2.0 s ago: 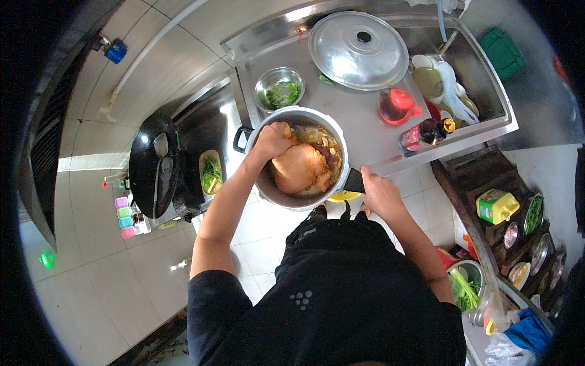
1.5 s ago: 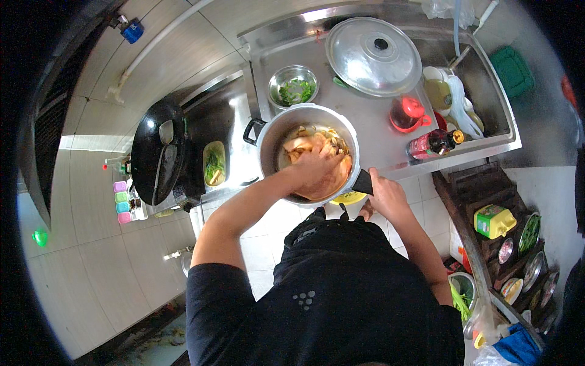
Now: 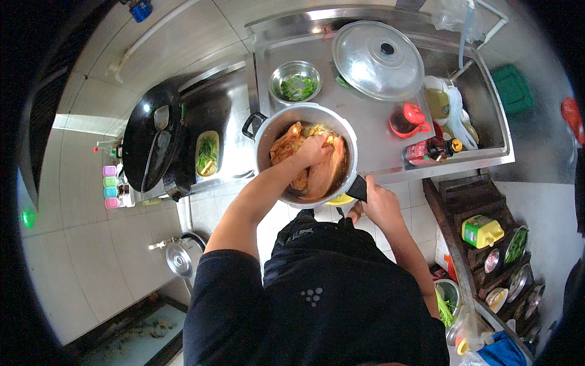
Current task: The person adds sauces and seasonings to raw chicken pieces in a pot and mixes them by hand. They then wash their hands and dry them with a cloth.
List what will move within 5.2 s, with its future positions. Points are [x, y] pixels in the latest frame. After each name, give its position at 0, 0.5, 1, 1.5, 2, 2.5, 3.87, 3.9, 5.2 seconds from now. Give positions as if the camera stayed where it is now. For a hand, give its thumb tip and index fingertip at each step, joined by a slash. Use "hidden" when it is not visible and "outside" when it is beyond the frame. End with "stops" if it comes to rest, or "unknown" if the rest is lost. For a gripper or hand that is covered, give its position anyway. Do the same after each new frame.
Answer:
raw chicken: [309, 162] [308, 160] [312, 164] [315, 164] [305, 166] [311, 170] [315, 154] [315, 154] [321, 158]
left hand: [330, 150]/[325, 135] [317, 157]/[327, 142] [312, 157]/[302, 128] [323, 139]/[307, 126] [308, 183]/[311, 162] [335, 162]/[334, 157] [333, 171]/[335, 170] [334, 168]/[335, 165] [304, 140]/[305, 127]
right hand: [368, 200]/[371, 184] [366, 199]/[370, 181] [368, 195]/[370, 180] [371, 195]/[371, 180] [370, 199]/[374, 183] [373, 194]/[374, 184] [373, 198]/[374, 179] [373, 197]/[374, 178] [376, 188]/[375, 174]

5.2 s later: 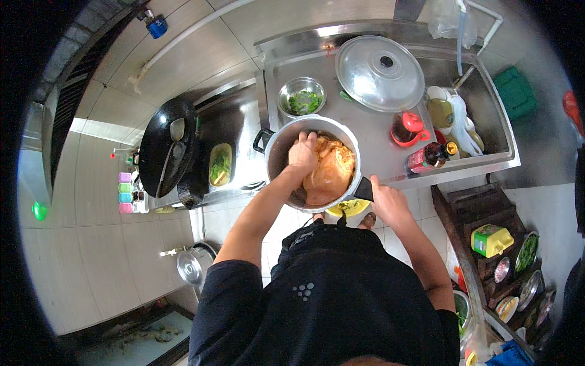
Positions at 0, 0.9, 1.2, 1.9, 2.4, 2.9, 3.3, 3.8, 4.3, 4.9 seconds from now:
raw chicken: [327, 169] [324, 173] [320, 175] [322, 169] [321, 172] [320, 176] [317, 181] [318, 176] [318, 171] [320, 168]
left hand: [310, 152]/[312, 140] [330, 144]/[327, 135] [316, 184]/[310, 160] [319, 142]/[316, 141] [323, 157]/[313, 148] [320, 156]/[317, 143] [315, 175]/[321, 170] [323, 149]/[321, 145] [316, 183]/[328, 155] [313, 171]/[319, 155]
right hand: [378, 195]/[377, 182] [376, 203]/[377, 188] [371, 209]/[375, 190] [377, 208]/[378, 184] [378, 211]/[377, 183] [377, 201]/[376, 183] [373, 203]/[376, 184] [368, 211]/[374, 187] [371, 198]/[371, 182] [441, 143]/[462, 133]

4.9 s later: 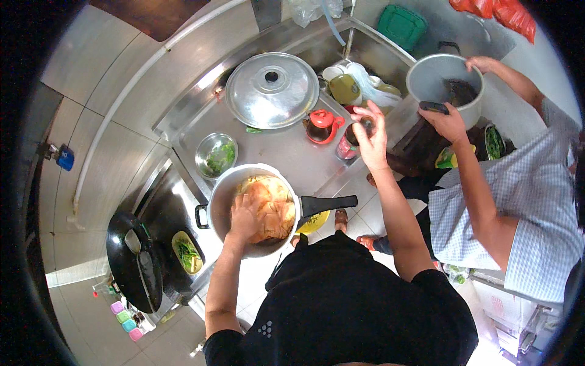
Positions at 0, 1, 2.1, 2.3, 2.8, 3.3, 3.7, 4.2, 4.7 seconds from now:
dark sauce bottle with red label: [352, 140] [334, 153] [197, 111] stops
red-lidded sauce jug: [321, 127] [321, 127] [321, 127] [321, 127] [321, 127] [331, 150] [266, 199] [254, 206] [251, 208]
left hand: [264, 215]/[260, 198] [269, 228]/[267, 205] [273, 222]/[267, 200] [269, 219]/[266, 199] [267, 224]/[265, 198] [250, 206]/[248, 201] [243, 200]/[253, 201] [248, 197]/[262, 195] [251, 194]/[260, 188]
right hand: [358, 123]/[372, 102] [319, 141]/[332, 142] [193, 107]/[196, 79] [277, 87]/[276, 75] [345, 129]/[344, 132] [355, 124]/[352, 125] [277, 178]/[291, 163] [260, 185]/[272, 169] [257, 184]/[270, 171]

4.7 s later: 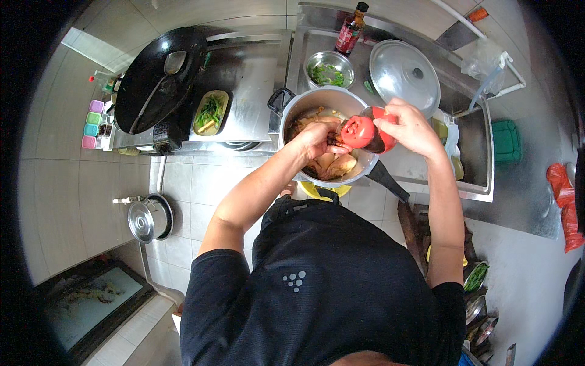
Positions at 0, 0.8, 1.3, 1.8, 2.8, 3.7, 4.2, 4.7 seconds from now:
red-lidded sauce jug: [369, 130] [384, 127] [366, 130] [359, 128] [361, 126] [392, 126] [425, 149] [402, 149]
left hand: [338, 122]/[347, 126] [327, 124]/[331, 122] [325, 126]/[329, 127] [328, 125]/[336, 127] [328, 122]/[337, 124] [328, 138]/[330, 139] [333, 126]/[339, 120] [331, 126]/[336, 122]
right hand: [378, 121]/[389, 124] [408, 122]/[411, 127] [377, 121]/[380, 125] [365, 116]/[379, 119] [366, 119]/[372, 115] [420, 121]/[417, 122] [441, 158]/[441, 163] [416, 157]/[414, 158]

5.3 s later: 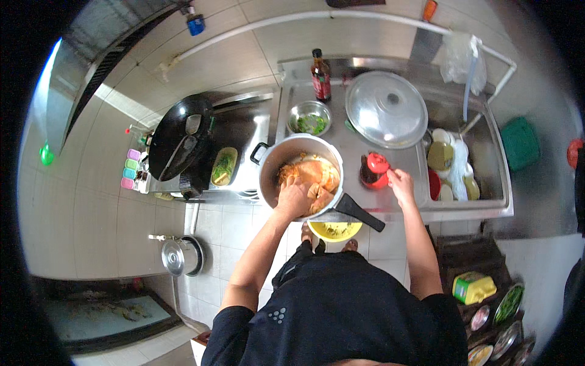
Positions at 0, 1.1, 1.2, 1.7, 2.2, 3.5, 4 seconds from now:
raw chicken: [309, 183] [321, 196] [322, 196] [314, 188] [303, 190] [312, 178] [310, 184]
red-lidded sauce jug: [375, 170] [302, 87] stops
left hand: [313, 198]/[309, 185] [308, 193]/[315, 177] [310, 189]/[312, 174] [319, 192]/[322, 168] [302, 180]/[296, 166] [323, 181]/[327, 171] [315, 171]/[314, 159]
right hand: [387, 171]/[387, 175] [304, 92]/[311, 92] [304, 95]/[311, 91] [348, 220]/[358, 196] [343, 228]/[341, 220] [337, 233]/[340, 219] [338, 231]/[340, 214]

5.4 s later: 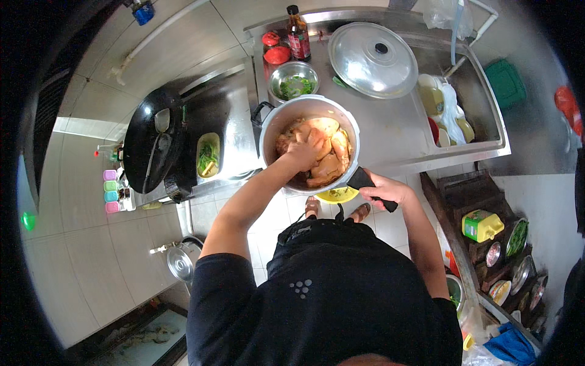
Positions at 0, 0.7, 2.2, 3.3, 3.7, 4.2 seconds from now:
left hand: [312, 160]/[322, 142] [313, 142]/[319, 128] [304, 135]/[304, 123] [453, 95]/[455, 100] [454, 97]/[456, 99] [444, 79]/[444, 79]
right hand: [360, 193]/[354, 177] [358, 195]/[354, 178] [364, 163]/[358, 168] [494, 55]/[492, 49] outside [470, 27]/[468, 18]

